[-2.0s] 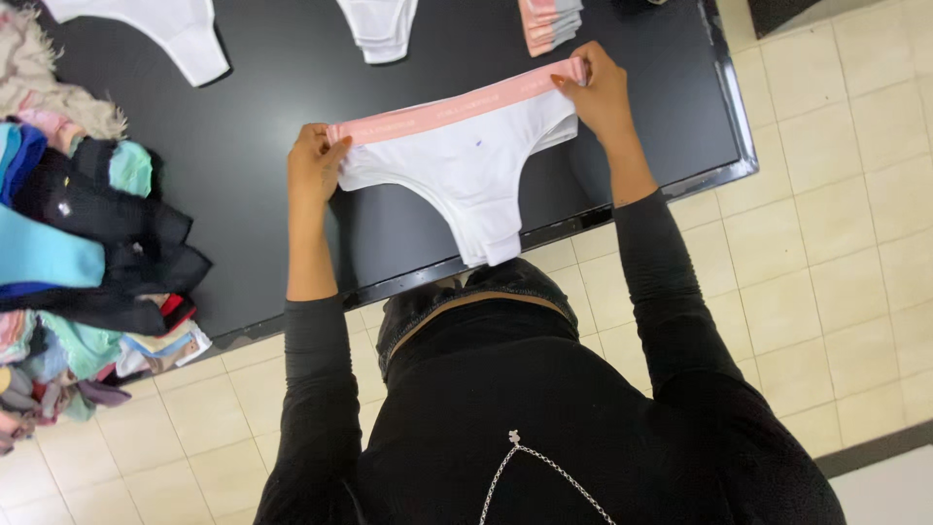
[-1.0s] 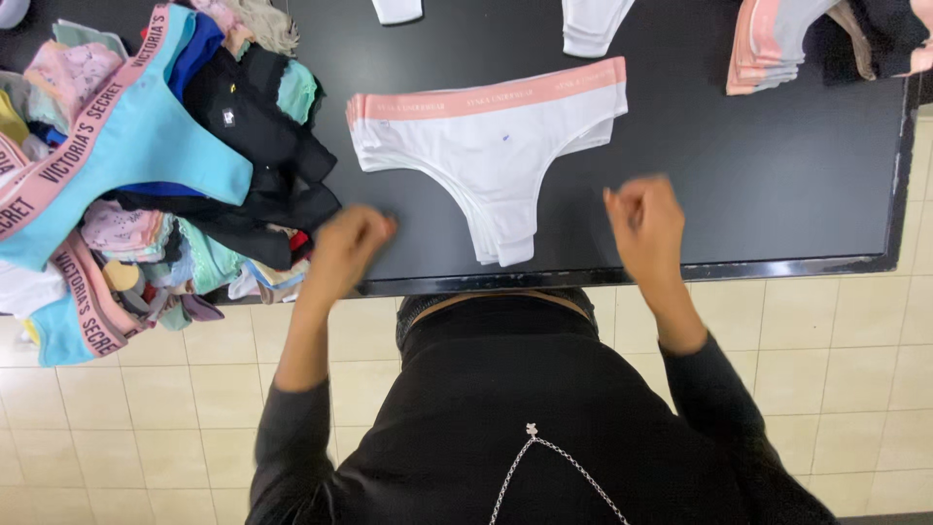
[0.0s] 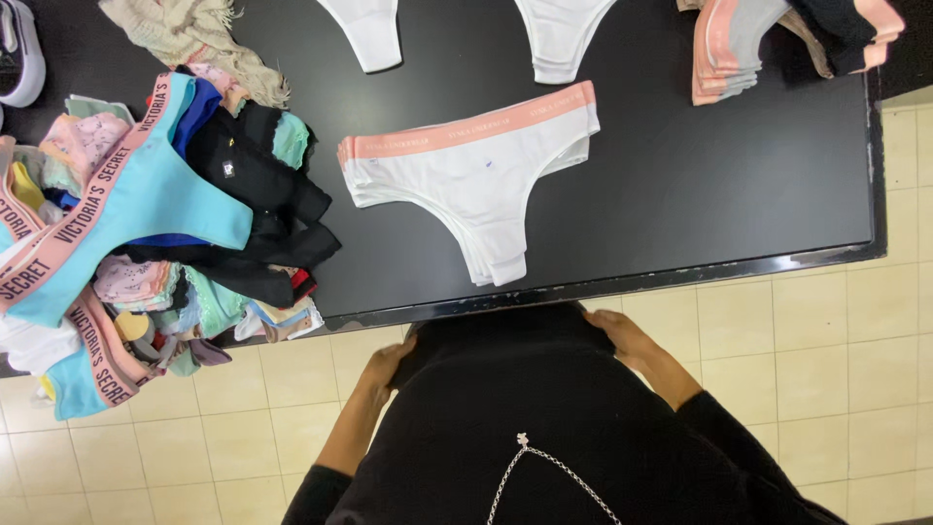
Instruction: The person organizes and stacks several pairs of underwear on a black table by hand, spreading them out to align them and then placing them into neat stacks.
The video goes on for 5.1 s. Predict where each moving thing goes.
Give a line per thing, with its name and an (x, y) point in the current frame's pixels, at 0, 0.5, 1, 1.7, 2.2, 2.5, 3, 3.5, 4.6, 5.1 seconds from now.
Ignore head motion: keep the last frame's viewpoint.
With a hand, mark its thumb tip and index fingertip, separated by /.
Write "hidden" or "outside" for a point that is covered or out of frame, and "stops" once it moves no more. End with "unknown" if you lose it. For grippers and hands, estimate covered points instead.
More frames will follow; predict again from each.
white underwear with pink waistband: (364, 25) (364, 25) outside outside (464, 137) (478, 185) (479, 177) (478, 169) (466, 179) (472, 176)
left hand: (422, 340)/(421, 351) (405, 382)/(397, 398) outside outside (280, 136)/(268, 144) (373, 160)/(370, 173) (365, 153)/(349, 147) (377, 156)/(355, 138) (484, 249)/(484, 267) (471, 258)/(476, 265)
right hand: (584, 321)/(589, 334) (614, 341)/(612, 351) outside outside unknown

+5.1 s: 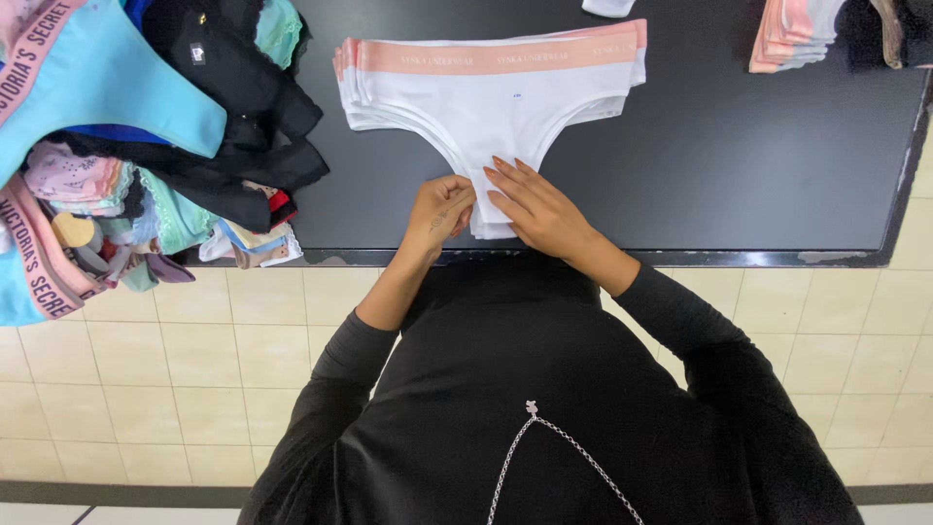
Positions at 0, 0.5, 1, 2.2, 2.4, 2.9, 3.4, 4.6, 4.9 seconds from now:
small stack of white underwear with pink waistbands: (608, 7) (608, 7) (608, 7) outside outside (519, 127) (500, 142) stops
left hand: (476, 196)/(481, 205) (404, 58)/(356, 33) (384, 13)/outside outside outside (366, 64)/(312, 28) (377, 105)/(375, 115) (385, 128)/(384, 132) (388, 126)/(369, 116)
right hand: (501, 215)/(483, 198) (480, 244)/(490, 212) (493, 247)/(480, 186) outside outside (650, 74)/(718, 29) (604, 88)/(628, 101) (618, 93)/(645, 81) (616, 95)/(641, 68)

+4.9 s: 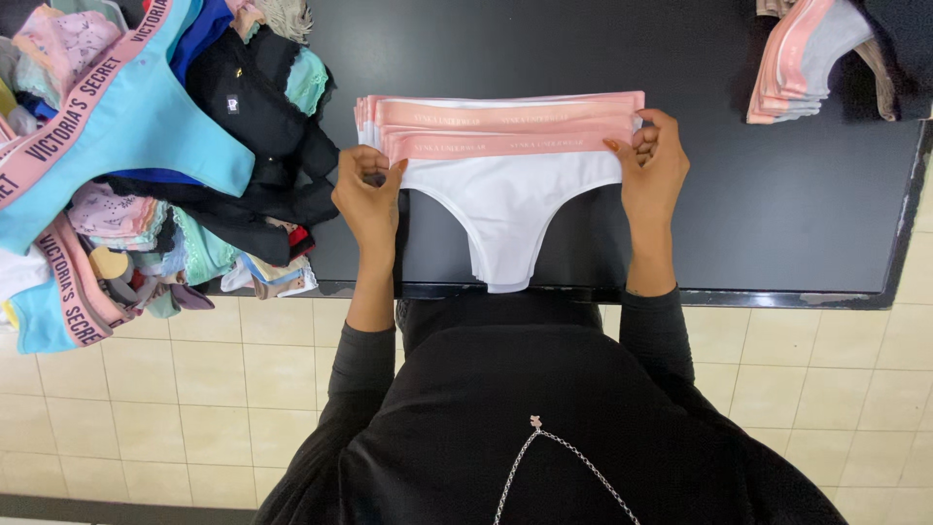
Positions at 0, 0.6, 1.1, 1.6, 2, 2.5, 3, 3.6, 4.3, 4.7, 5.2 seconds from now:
large stack of white underwear with pink waistbands: (500, 115) (500, 115) (500, 115) (500, 115) (500, 115) (500, 115) (500, 115) (498, 145) (509, 148) (632, 159) (654, 158)
small stack of white underwear with pink waistbands: (504, 187) (503, 187) (506, 201) (533, 253) (526, 258) (499, 159) (498, 145) (498, 140) hidden hidden hidden
left hand: (401, 169)/(385, 160) (404, 151)/(420, 119) (403, 174)/(415, 171) (326, 279)/(372, 277) (355, 243)/(308, 211) (389, 120)/(400, 117) (375, 88)/(390, 83) (507, 134)/(508, 83) (502, 210)/(452, 146) (552, 219)/(539, 172) (625, 208)/(599, 187)
right hand: (616, 145)/(640, 121) (574, 156)/(582, 118) (574, 171)/(596, 160) (734, 230)/(716, 242) (699, 231)/(755, 192) (609, 116)/(624, 93) (611, 105)/(621, 86) (436, 259)/(440, 201) (563, 166)/(584, 120) (690, 197)/(757, 187) (625, 254)/(639, 251)

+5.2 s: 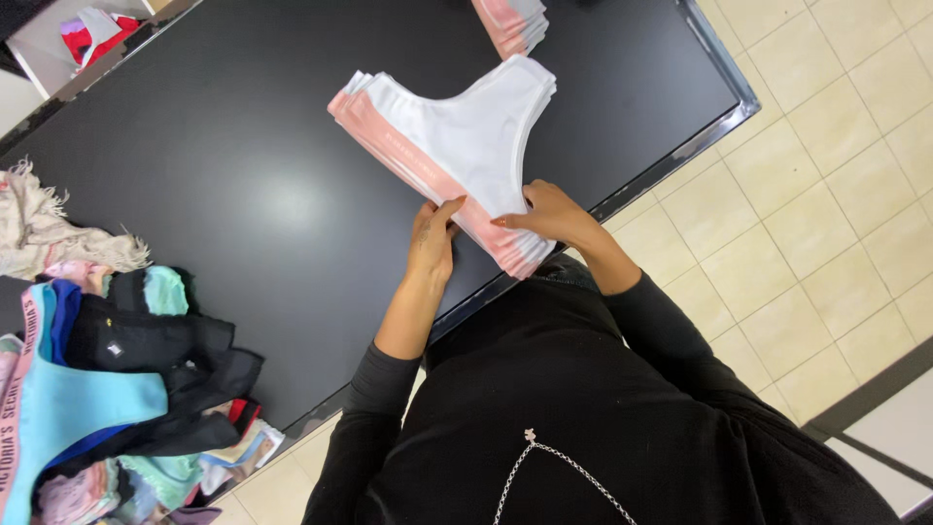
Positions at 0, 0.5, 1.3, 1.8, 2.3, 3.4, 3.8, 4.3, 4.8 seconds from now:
large stack of white underwear with pink waistbands: (459, 149) (507, 150) outside outside outside outside outside stops
left hand: (467, 200)/(449, 196) (438, 128)/(421, 147) unknown
right hand: (494, 234)/(516, 220) (565, 230)/(555, 200) outside outside outside outside outside (368, 309)/(334, 290) (170, 393)/(150, 370)

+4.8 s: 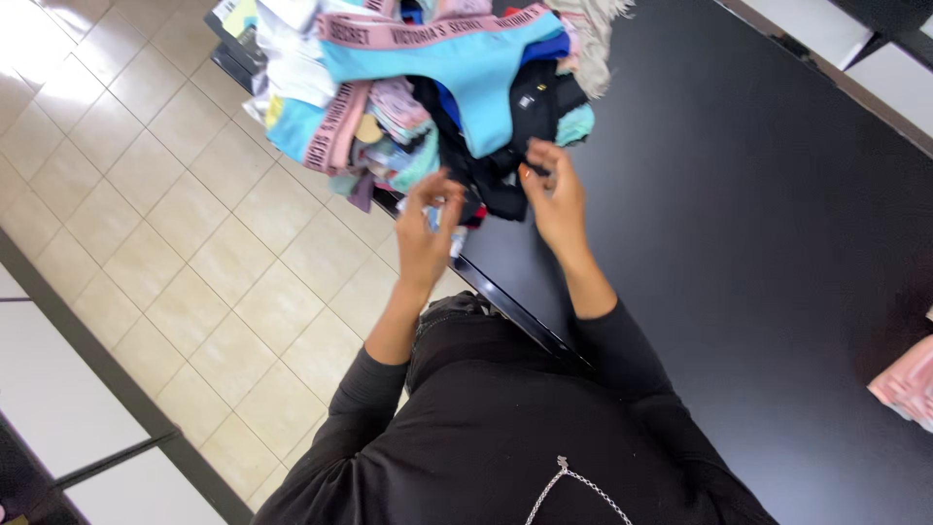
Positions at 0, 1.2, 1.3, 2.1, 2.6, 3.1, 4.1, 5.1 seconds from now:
light blue and dark blue Victoria's Secret underwear bunch: (459, 66) (602, 260) (607, 298) (714, 303) (689, 262) stops
bunch of white and turquoise underwear with lettered waistbands: (303, 80) (303, 80) (303, 80) (303, 80) (303, 80) (332, 81) (344, 62) hidden
left hand: (457, 203)/(441, 177) (562, 290)/(563, 298) (584, 284)/(568, 283) (702, 298)/(729, 274) (564, 239)/(571, 213) (332, 121)/(345, 104) (296, 127)/(286, 98) (356, 92)/(304, 52)
right hand: (522, 170)/(534, 146) (668, 231)/(640, 187) (726, 288)/(710, 250) (711, 319)/(766, 303) (620, 263)/(664, 234) (366, 190)/(356, 130) (339, 28)/(340, 39) unknown

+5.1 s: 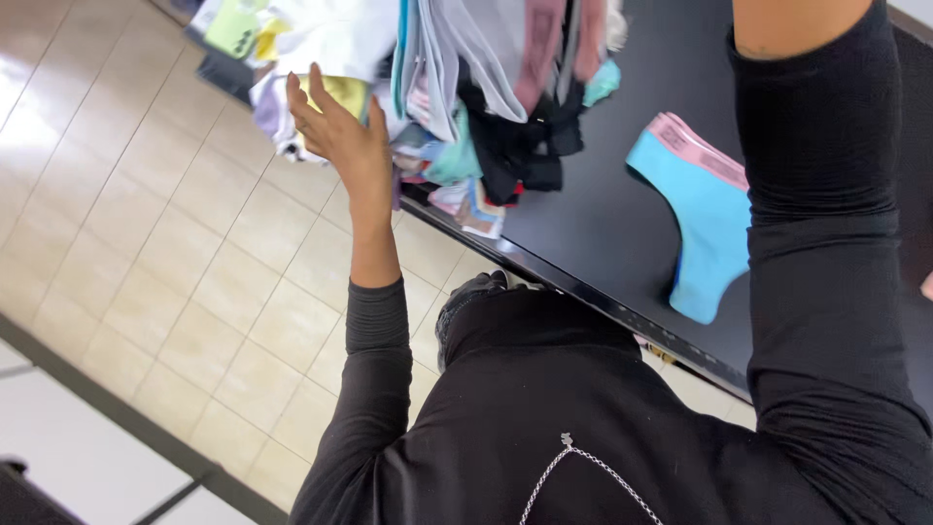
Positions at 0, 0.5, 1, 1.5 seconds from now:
bunch of white and turquoise underwear with lettered waistbands: hidden hidden (733, 256) (713, 237)
left hand: (369, 102)/(312, 69) (650, 223)/(685, 178) (691, 290)/(659, 267) (545, 239)/(551, 227)

